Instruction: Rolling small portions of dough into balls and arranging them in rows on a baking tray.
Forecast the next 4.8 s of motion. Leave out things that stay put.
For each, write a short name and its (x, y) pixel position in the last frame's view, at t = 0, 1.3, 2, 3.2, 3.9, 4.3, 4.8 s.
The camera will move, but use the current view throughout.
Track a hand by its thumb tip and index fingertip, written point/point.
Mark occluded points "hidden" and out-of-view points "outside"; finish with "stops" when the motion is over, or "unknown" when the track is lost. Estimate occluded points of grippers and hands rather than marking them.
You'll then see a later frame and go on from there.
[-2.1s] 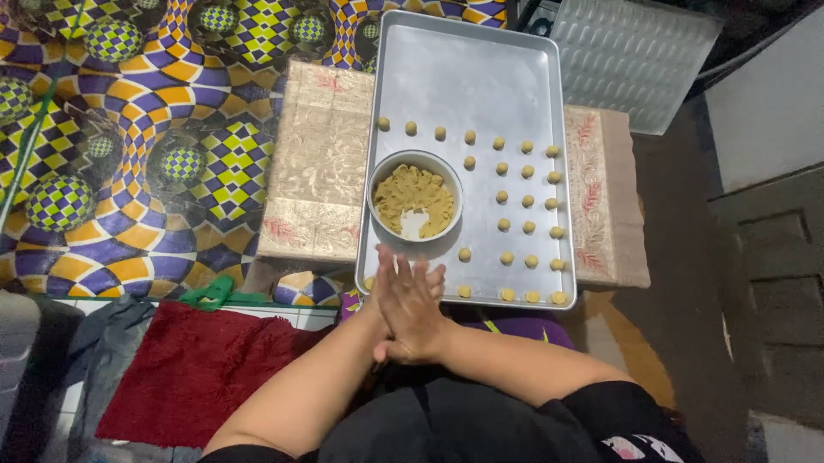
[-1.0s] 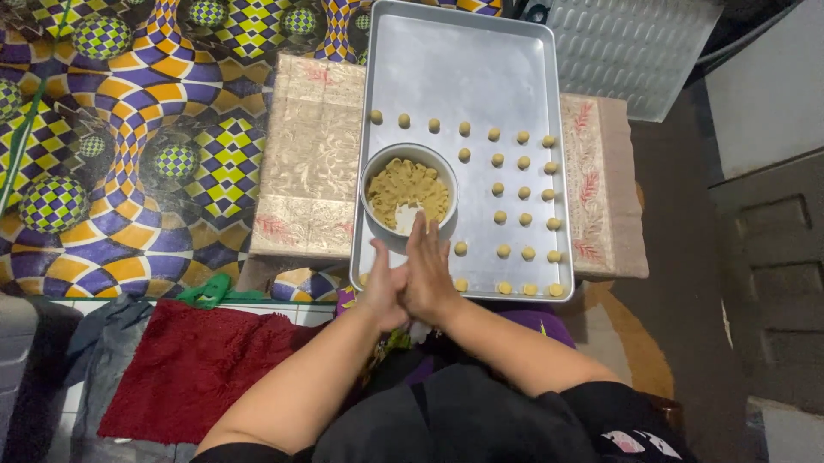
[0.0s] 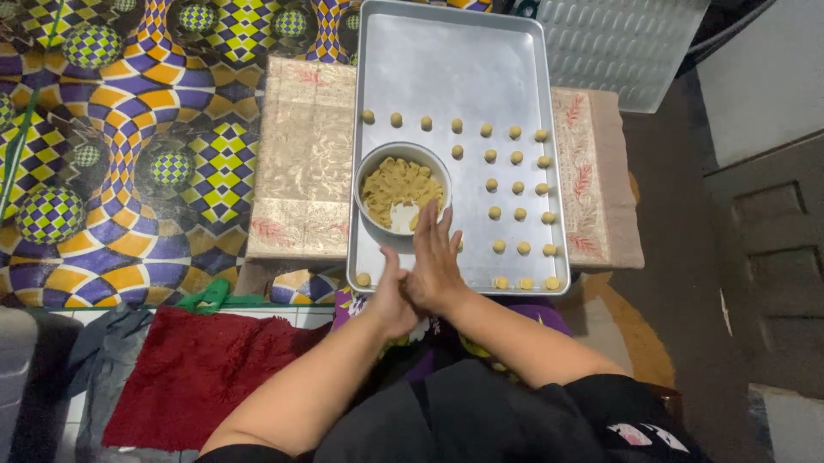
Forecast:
left hand: (377, 237)/(428, 258) (349, 244)/(411, 237) (376, 232)/(438, 235) (352, 246)/(410, 239) (365, 247)/(433, 251) (358, 238)/(422, 235) (355, 237)/(432, 238)
right hand: (394, 270)/(425, 206) (393, 307)/(406, 243) (379, 297)/(405, 227) (384, 348)/(392, 260) (401, 278)/(420, 217) (401, 292)/(413, 236) (406, 276)/(422, 217)

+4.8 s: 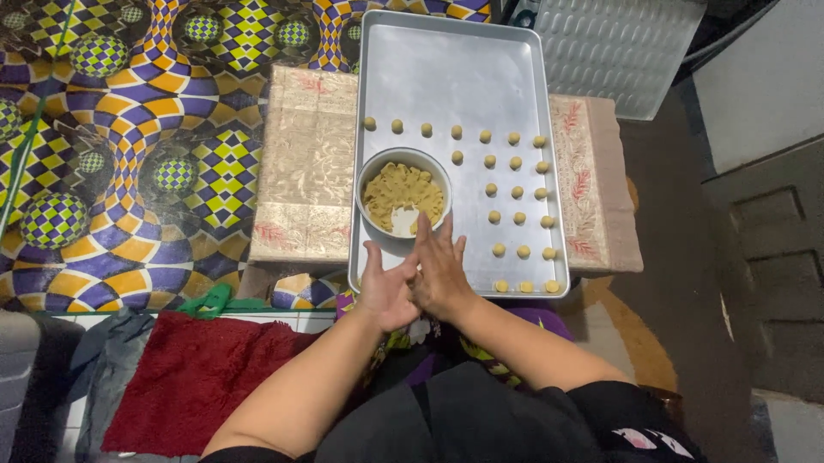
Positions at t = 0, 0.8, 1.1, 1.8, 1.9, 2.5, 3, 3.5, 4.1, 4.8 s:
small yellow dough ball: hidden hidden hidden hidden hidden (406, 285) hidden hidden (425, 252) (419, 252)
left hand: (356, 237)/(432, 238) (368, 242)/(428, 248) (383, 236)/(442, 242) (362, 242)/(416, 245) (354, 241)/(412, 240) (348, 236)/(415, 237) (353, 234)/(402, 238) (350, 232)/(383, 234) (349, 233)/(370, 236) (361, 251)/(373, 250)
right hand: (406, 275)/(421, 217) (382, 334)/(387, 261) (390, 292)/(407, 225) (377, 354)/(377, 267) (396, 306)/(397, 251) (407, 311)/(406, 256) (425, 279)/(415, 272) (423, 257)/(425, 252) (422, 261)/(427, 249) (429, 226)/(423, 214)

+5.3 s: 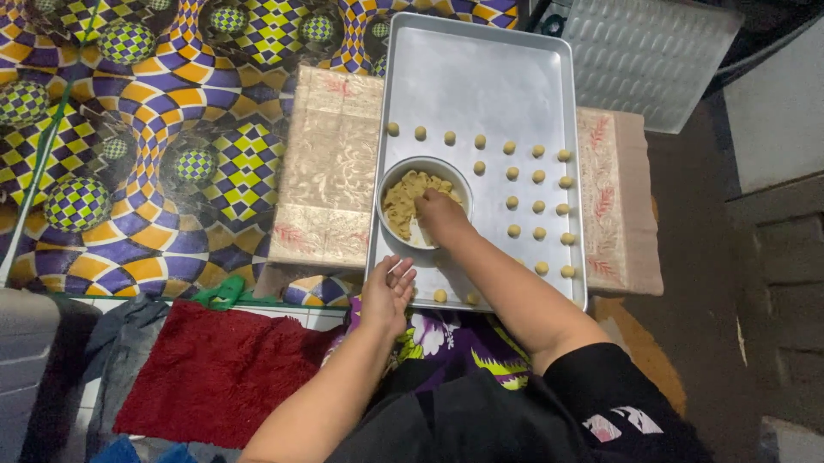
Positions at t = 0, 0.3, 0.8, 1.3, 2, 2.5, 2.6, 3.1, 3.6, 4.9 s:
small yellow dough ball: hidden hidden hidden hidden hidden (408, 248) (397, 273) (401, 282) hidden hidden
left hand: (385, 256)/(397, 255) (385, 259)/(397, 259) (384, 256)/(396, 257) (387, 260)/(399, 260) (388, 259)/(400, 260) (373, 251)/(390, 251) (372, 248)/(398, 246) (382, 239)/(422, 239) (356, 250)/(425, 250) (415, 264)/(411, 238)
right hand: (423, 224)/(417, 206) (419, 219)/(423, 210) (422, 212)/(425, 205) (410, 221)/(414, 219) (428, 223)/(423, 212) (417, 251)/(409, 241) (401, 284)/(397, 270) (412, 284)/(421, 249) (392, 261)/(403, 210) (428, 233)/(430, 225)

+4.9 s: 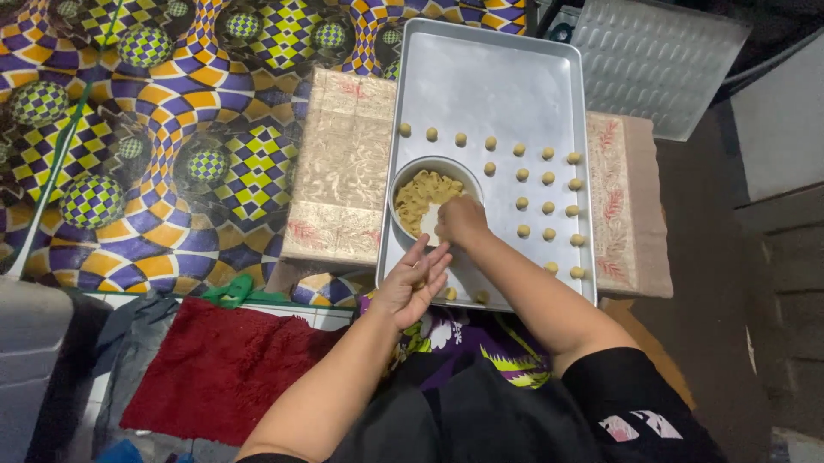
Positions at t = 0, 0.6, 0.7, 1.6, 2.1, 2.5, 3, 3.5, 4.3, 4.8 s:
left hand: (428, 258)/(425, 233) (372, 237)/(419, 230) (372, 237)/(417, 230) (385, 235)/(432, 237) (382, 243)/(439, 243) (403, 240)/(423, 219) (394, 243)/(423, 232) (375, 242)/(430, 249) (376, 246)/(439, 249) (376, 237)/(407, 221)
right hand: (439, 231)/(440, 223) (446, 221)/(448, 219) (439, 245)/(438, 239) (407, 292)/(405, 287) (389, 293)/(393, 241) (394, 307)/(404, 236) (401, 298)/(409, 238) (384, 351)/(396, 263) (388, 281)/(407, 227) (380, 309)/(394, 240)

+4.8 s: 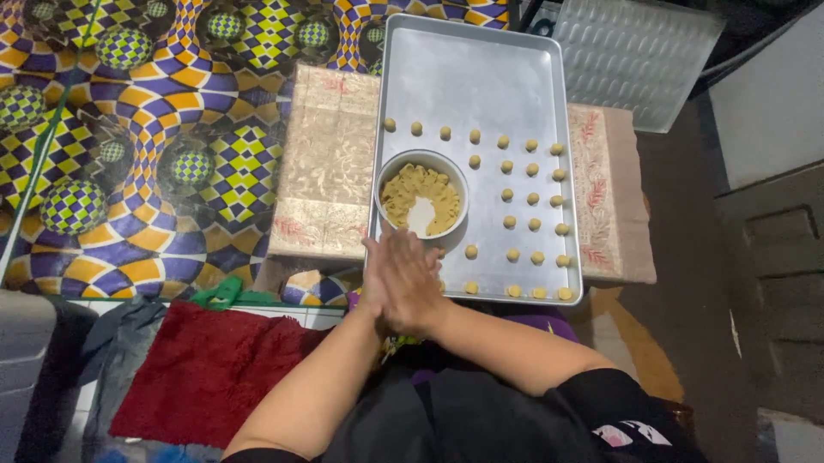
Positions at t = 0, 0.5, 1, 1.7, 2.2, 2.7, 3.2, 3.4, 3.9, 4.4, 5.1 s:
left hand: (360, 234)/(392, 218) (355, 237)/(418, 238) (357, 235)/(420, 242) (372, 242)/(441, 251) (373, 243)/(443, 251) (373, 246)/(444, 250) (376, 239)/(432, 231) (354, 242)/(418, 235) (349, 237)/(417, 226) (348, 242)/(418, 227) (360, 236)/(437, 231)
right hand: (367, 305)/(379, 236) (367, 334)/(382, 251) (367, 344)/(379, 258) (391, 273)/(415, 209) (389, 271)/(415, 207) (389, 270)/(415, 206) (385, 279)/(412, 219) (383, 326)/(401, 251) (383, 317)/(400, 244) (395, 298)/(404, 240) (403, 293)/(418, 222)

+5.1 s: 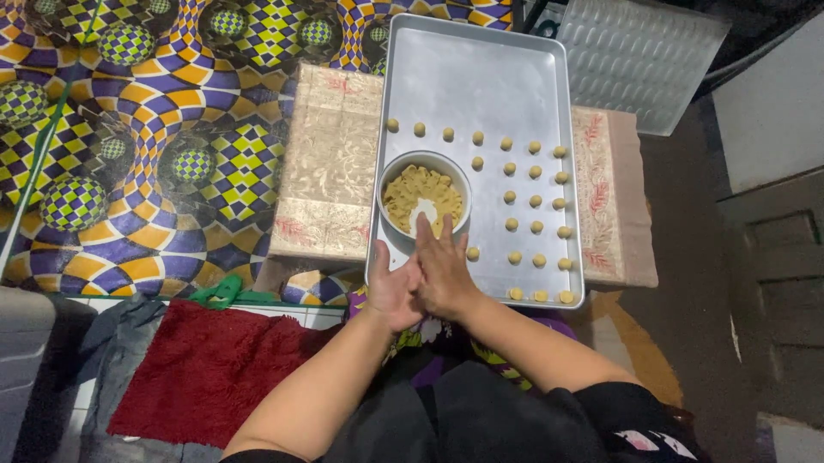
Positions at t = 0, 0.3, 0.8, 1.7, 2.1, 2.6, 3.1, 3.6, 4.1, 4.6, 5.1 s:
left hand: (361, 234)/(438, 229) (359, 227)/(409, 228) (364, 239)/(428, 242) (365, 239)/(421, 237) (382, 239)/(435, 241) (370, 232)/(422, 232) (362, 235)/(422, 232) (353, 237)/(411, 230) (361, 238)/(421, 239) (358, 239)/(426, 234) (359, 236)/(434, 238)
right hand: (404, 292)/(419, 220) (388, 340)/(387, 257) (390, 317)/(402, 244) (381, 341)/(385, 260) (377, 314)/(390, 243) (379, 312)/(388, 244) (388, 307)/(391, 241) (387, 328)/(391, 253) (392, 307)/(397, 246) (394, 295)/(408, 231) (400, 291)/(412, 229)

